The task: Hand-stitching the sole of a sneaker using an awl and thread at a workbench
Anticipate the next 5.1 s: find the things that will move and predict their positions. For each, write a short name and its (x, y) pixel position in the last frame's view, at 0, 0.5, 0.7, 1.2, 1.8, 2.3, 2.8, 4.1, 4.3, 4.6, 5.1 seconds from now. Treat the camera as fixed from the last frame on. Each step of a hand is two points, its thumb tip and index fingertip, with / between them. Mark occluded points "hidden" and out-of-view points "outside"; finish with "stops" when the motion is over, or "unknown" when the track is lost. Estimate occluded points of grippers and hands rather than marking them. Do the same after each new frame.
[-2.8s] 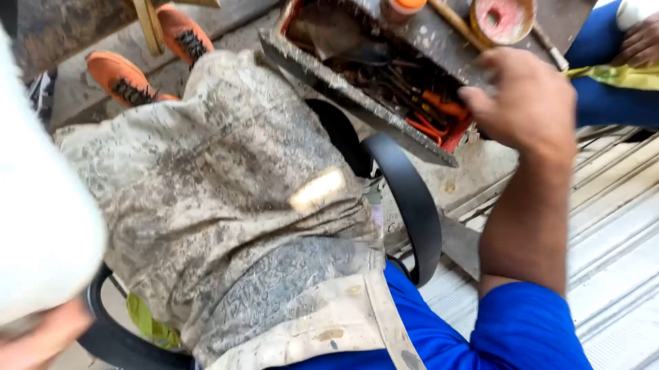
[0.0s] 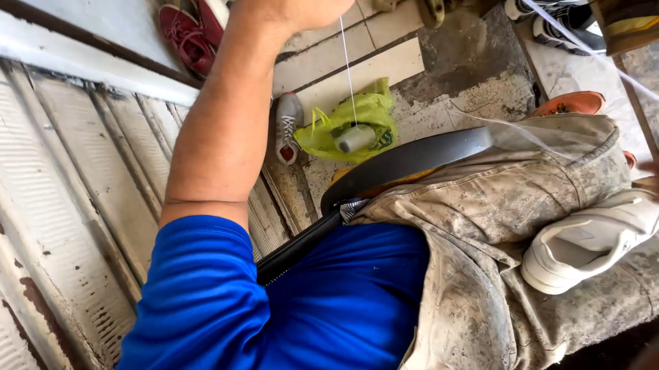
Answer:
white sneaker with velcro straps: (595, 236) (595, 236) (595, 236) (595, 236) (595, 236) (595, 236) (603, 228) (588, 220) (596, 224) (605, 238) (612, 238)
white stitching thread: (348, 67) (430, 118) (466, 140) (560, 199) (558, 221) (535, 265) (538, 284) (529, 279) stops

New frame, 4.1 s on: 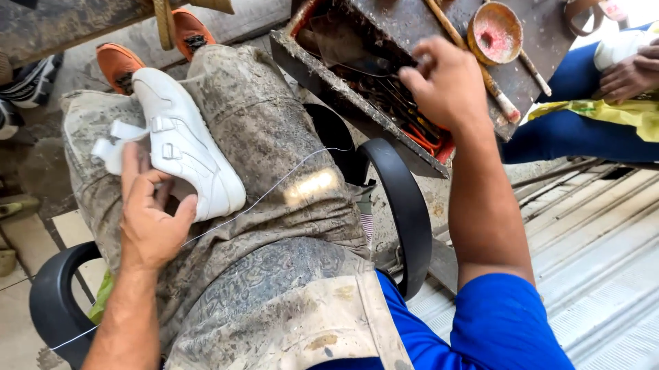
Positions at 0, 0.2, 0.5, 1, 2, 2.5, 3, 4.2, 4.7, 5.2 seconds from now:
white sneaker with velcro straps: (185, 146) (185, 145) (194, 145) (193, 140) (184, 160) (191, 174) (187, 175) (195, 166) (178, 169) (189, 174)
orange-handled awl: hidden (435, 118) (429, 112) (430, 111) (445, 181) (275, 214) (267, 210) (294, 193) (196, 181) (207, 170)
left hand: (184, 198)/(170, 174) (196, 197)/(157, 137) (191, 188)/(143, 145) (203, 194)/(163, 171) (214, 218)/(197, 187) (206, 221)/(200, 198) (201, 221)/(196, 205) (212, 208)/(201, 168) (194, 211)/(201, 199) (61, 311)/(70, 299)
right hand: (410, 68)/(419, 52) (449, 129)/(453, 120) (436, 133)/(434, 122) (436, 129)/(431, 117) (424, 162)/(416, 131) (291, 227)/(272, 205) (278, 215)/(258, 200) (291, 194)/(277, 182) (179, 212)/(200, 176) (194, 204)/(207, 171)

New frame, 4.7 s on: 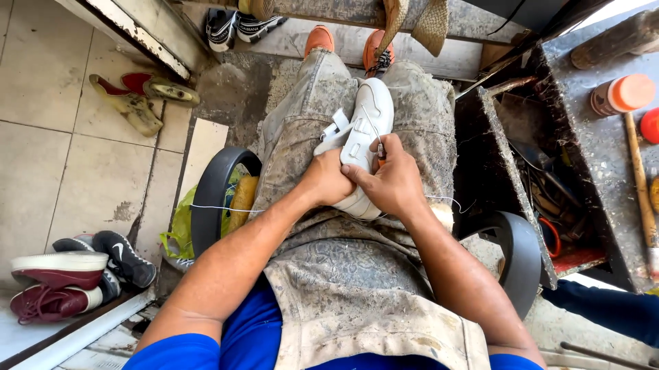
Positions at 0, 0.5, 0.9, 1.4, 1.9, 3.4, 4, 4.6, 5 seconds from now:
white sneaker with velcro straps: (366, 139) (370, 146) (384, 129) (370, 141) (367, 141) (364, 142) (372, 146) stops
white stitching thread: (242, 211) (242, 211) (242, 211) (242, 211) (242, 211) (242, 211) (306, 250) (298, 193) (335, 194)
orange-handled awl: (381, 154) (391, 152) (461, 176) (517, 193) (409, 210) (389, 195) (419, 191) stops
white textured insole: hidden (281, 154) (428, 103) (535, 119) stops
left hand: (354, 175)/(356, 169) (234, 185)/(242, 181) (387, 184)/(395, 171) (345, 201)/(341, 159) (351, 184)/(338, 161) (350, 185)/(342, 164) (281, 261)/(285, 260) (194, 166)/(154, 122) (329, 196)/(333, 204)
right hand: (348, 169)/(375, 153) (358, 170)/(380, 152) (433, 171)/(454, 147) (510, 189)/(514, 173) (412, 209)/(400, 194) (386, 195)/(378, 192) (334, 270)/(324, 226) (399, 229)/(396, 230) (394, 199)/(400, 207)

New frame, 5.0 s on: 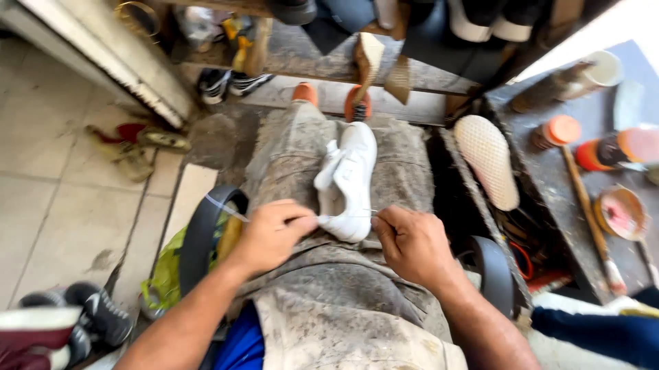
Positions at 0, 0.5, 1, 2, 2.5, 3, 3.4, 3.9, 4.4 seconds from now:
white sneaker with velcro straps: (349, 182) (349, 182) (349, 182) (354, 172) (378, 173) (371, 177) (377, 173) stops
white stitching thread: (319, 219) hidden hidden hidden (285, 197) stops
right hand: (372, 221)/(377, 230) (418, 233)/(421, 194) outside (394, 233)/(401, 184) (427, 185)/(412, 157) (397, 156)/(369, 151) (453, 196)/(425, 168) (430, 90)/(401, 93) (459, 115)/(433, 109)

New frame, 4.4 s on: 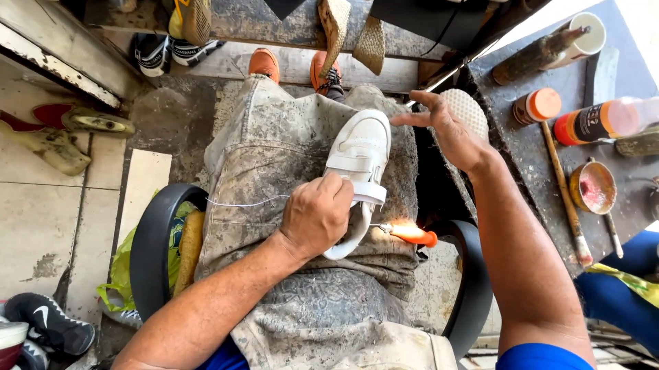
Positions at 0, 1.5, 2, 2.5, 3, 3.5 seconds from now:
white sneaker with velcro straps: (357, 175) (331, 164) (345, 168) (324, 167) stops
white stitching thread: (252, 203) (236, 209) (262, 196) (241, 219) (385, 205) (349, 214)
orange-handled awl: (409, 233) hidden (414, 233) (408, 230) (587, 245) (529, 258)
left hand: (343, 195)/(346, 183) (312, 275)/(300, 230) (346, 252)/(330, 219) (331, 232)/(311, 220) (336, 239)/(304, 209) (216, 209)/(213, 214)
right hand: (443, 101)/(412, 91) (315, 205)/(302, 188) (354, 219)/(356, 213) (340, 206)/(345, 205) (447, 217)/(487, 217) (519, 250)/(532, 216)

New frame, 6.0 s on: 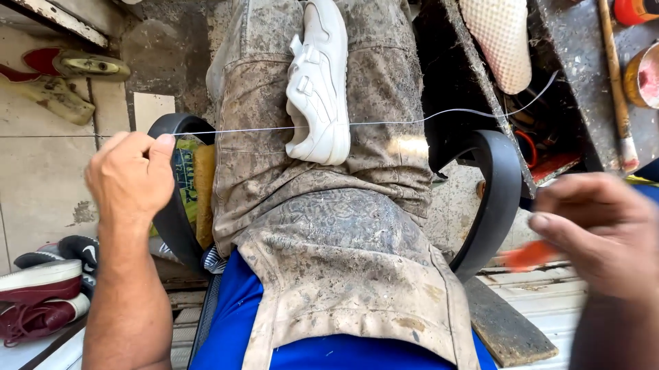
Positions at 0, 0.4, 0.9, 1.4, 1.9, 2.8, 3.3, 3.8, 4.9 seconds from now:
white sneaker with velcro straps: (320, 84) (316, 86) (318, 89) (314, 89) (314, 91) (318, 90) (315, 88) (312, 86) (335, 73)
white stitching thread: (355, 123) (355, 126) (355, 126) (355, 126) (355, 126) (355, 126) (355, 126) (355, 126) (266, 125)
orange-handled awl: (535, 253) (454, 237) (440, 222) (379, 165) (377, 164) (413, 180) (388, 158) (441, 143) (433, 146)
left hand: (173, 140)/(152, 158) (297, 149)/(279, 98) (306, 141)/(289, 104) (307, 140)/(303, 116) (309, 141)/(310, 116) (309, 147)/(316, 119) unknown
right hand: (545, 205)/(540, 185) (444, 212)/(441, 191) (420, 196)/(406, 163) (383, 172)/(368, 149) (383, 166)/(366, 149) (354, 157)/(332, 146) (337, 136)/(329, 127) (377, 132)/(373, 127) (360, 125)/(364, 127)

